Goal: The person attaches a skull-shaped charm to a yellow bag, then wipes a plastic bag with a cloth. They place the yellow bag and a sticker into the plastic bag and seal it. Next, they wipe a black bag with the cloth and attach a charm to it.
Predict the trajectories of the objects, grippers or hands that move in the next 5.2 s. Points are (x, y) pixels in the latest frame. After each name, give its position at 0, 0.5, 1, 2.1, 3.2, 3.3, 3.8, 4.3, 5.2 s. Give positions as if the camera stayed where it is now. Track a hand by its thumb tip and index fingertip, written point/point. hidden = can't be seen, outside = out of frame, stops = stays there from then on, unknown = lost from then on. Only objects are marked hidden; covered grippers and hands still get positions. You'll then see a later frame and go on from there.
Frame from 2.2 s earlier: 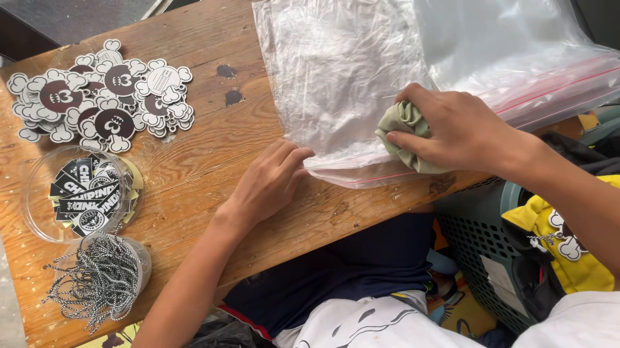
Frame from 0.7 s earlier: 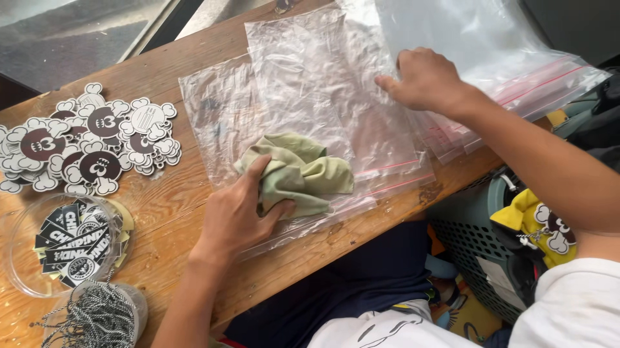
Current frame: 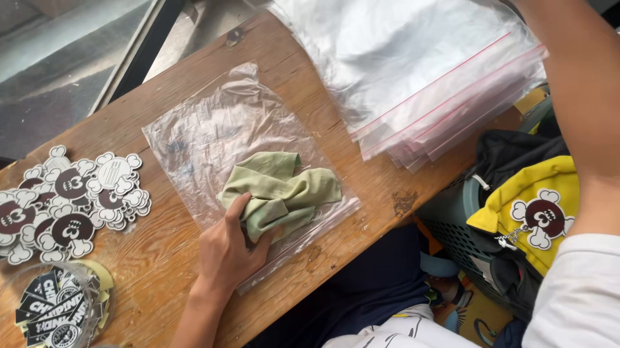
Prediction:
light green cloth: (278, 191) (284, 193) (273, 207) (230, 243) (239, 115) (258, 89) (273, 176) (310, 237) (256, 241)
left hand: (277, 228)/(245, 197) (280, 232)/(256, 194) (234, 230)/(215, 201) (232, 268)/(176, 189) (268, 264)/(218, 200) (267, 265)/(220, 202) (268, 269)/(213, 200) (264, 269)/(215, 200) (250, 255)/(204, 192)

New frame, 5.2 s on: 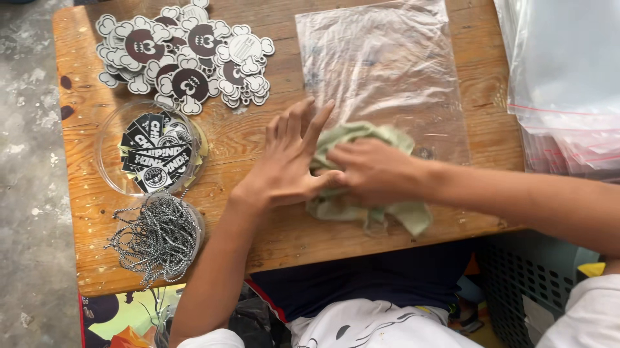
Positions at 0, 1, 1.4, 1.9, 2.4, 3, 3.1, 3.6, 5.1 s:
light green cloth: (366, 174) (442, 36) (419, 164) (399, 155) (357, 140) (361, 188) (371, 199) (355, 139) (423, 146)
left hand: (348, 184)/(330, 103) (355, 199)/(350, 118) (355, 203)/(345, 119) (345, 162)/(342, 118) (342, 195)/(314, 92) (342, 182)/(325, 95) (338, 165)/(321, 92) (342, 200)/(307, 99) (340, 205)/(337, 125)
right hand: (329, 192)/(317, 176) (423, 30)/(430, 3) (400, 164)/(399, 143) (376, 167)/(364, 145) (333, 154)/(316, 137) (350, 215)/(329, 203) (365, 211)/(342, 199) (335, 137)/(329, 120) (423, 161)/(413, 133)

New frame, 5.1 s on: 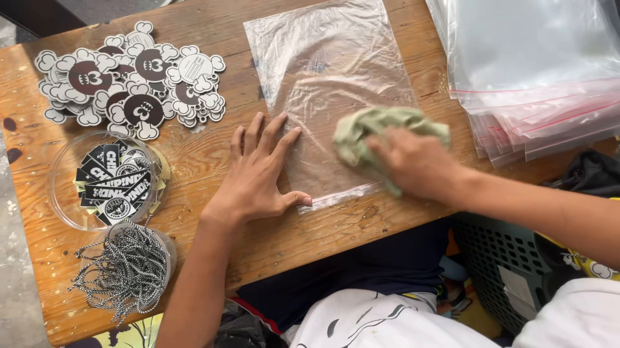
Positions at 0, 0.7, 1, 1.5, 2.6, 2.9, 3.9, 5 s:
light green cloth: (383, 140) (321, 210) (406, 136) (514, 66) (363, 172) (325, 145) (323, 114) (355, 83)
clear zip plastic bag: (334, 104) (334, 104) (343, 109) (384, 100) (340, 126) stops
left hand: (312, 208)/(297, 132) (286, 173)/(299, 138) (298, 162)/(301, 154) (244, 74)/(263, 86) (286, 140)/(282, 114) (272, 145)/(282, 123) (312, 203)/(273, 117) (312, 203)/(291, 130)
right hand: (385, 154)/(371, 130) (333, 227)/(301, 210) (425, 137)/(400, 126) (550, 19)/(529, 10) (357, 145)/(341, 141) (298, 152)/(287, 112) (271, 121)/(262, 109) (352, 86)/(339, 64)

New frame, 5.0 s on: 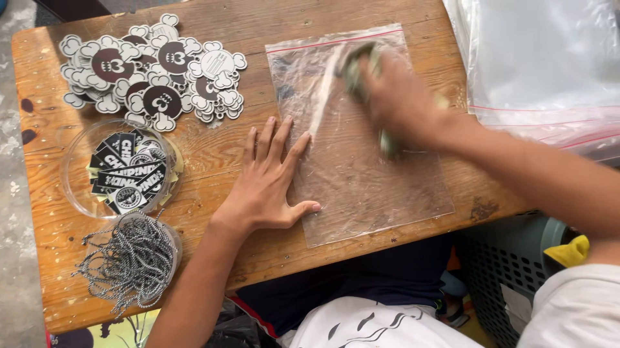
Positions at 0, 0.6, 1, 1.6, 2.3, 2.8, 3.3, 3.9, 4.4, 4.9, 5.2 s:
light green cloth: (373, 92) (382, 161) (444, 163) (352, 216) (341, 142) (353, 110) (418, 159) (556, 85) (556, 61) stops
clear zip plastic bag: (356, 135) (356, 135) (356, 135) (356, 135) (356, 135) (356, 135) (356, 135) (361, 138) (374, 71) (354, 114) (360, 124)
left hand: (322, 208)/(308, 133) (321, 209)/(310, 134) (323, 210)/(310, 136) (298, 172)/(307, 138) (321, 210)/(283, 119) (319, 210)/(301, 130) (322, 209)/(311, 138) (319, 179)/(318, 177) (289, 80)/(299, 95) (316, 163)/(284, 119) (334, 196)/(332, 164)
right hand: (370, 94)/(359, 71) (381, 162)/(365, 134) (436, 160)/(429, 135) (315, 222)/(290, 211) (294, 151)/(279, 136) (337, 89)/(337, 73) (410, 145)/(411, 118) (565, 41)/(595, 52) (460, 141)/(443, 147) (407, 131)/(412, 129) (423, 158)/(444, 116)

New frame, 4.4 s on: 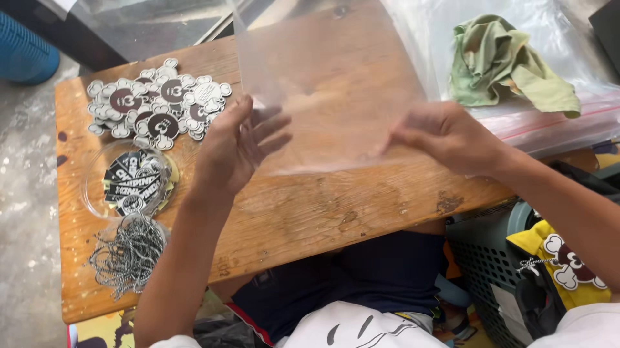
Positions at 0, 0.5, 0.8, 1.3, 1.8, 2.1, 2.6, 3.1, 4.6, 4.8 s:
clear zip plastic bag: (325, 87) (329, 128) (334, 135) (315, 122) (315, 122) (315, 122) (315, 122) (315, 122) (313, 104) (317, 101)
yellow pouch with skull charm: (562, 266) (562, 266) (562, 266) (562, 266) outside outside (441, 220) (336, 181) (415, 192) (411, 199)
left hand: (246, 97)/(256, 109) (284, 167)/(257, 133) (304, 197)/(297, 167) (336, 206)/(341, 170) (542, 256)/(501, 247) (558, 232)/(539, 237) (403, 160)/(398, 145) (307, 138)/(302, 137) (336, 186)/(325, 172) (319, 181)/(325, 174)
right hand: (390, 135)/(380, 142) (369, 137)/(375, 135) (381, 158)/(399, 121) outside outside outside (521, 234)/(509, 189) (361, 174)/(348, 157) (414, 183)/(403, 147) (408, 193)/(397, 163)

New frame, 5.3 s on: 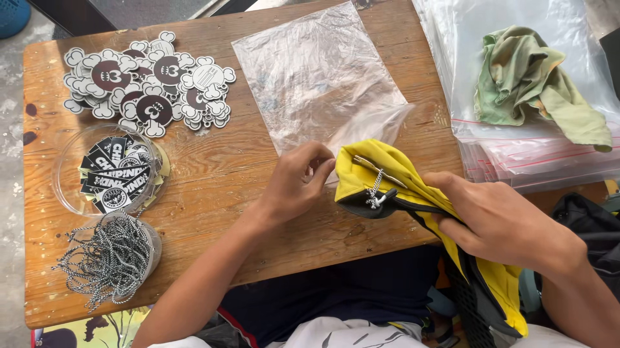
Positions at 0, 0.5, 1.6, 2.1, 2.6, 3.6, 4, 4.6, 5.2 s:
clear zip plastic bag: (320, 92) (328, 101) (316, 99) (328, 98) (331, 101) (338, 120) stops
yellow pouch with skull charm: (436, 222) (430, 214) (356, 182) (347, 163) (344, 117) (336, 116) stops
left hand: (334, 164)/(330, 168) (349, 169)/(342, 174) (335, 200)/(327, 184) (339, 264)/(333, 185) (329, 199)/(316, 186) (199, 241)/(198, 229) (16, 249)/(45, 227) outside/(29, 205) outside/(28, 207)
right hand: (434, 220)/(426, 184) (426, 206)/(418, 172) (406, 267)/(390, 152) (392, 212)/(401, 163) (417, 177)/(409, 169) (258, 200)/(254, 184) (136, 173)/(127, 164) (104, 175)/(102, 165) (102, 169)/(94, 159)

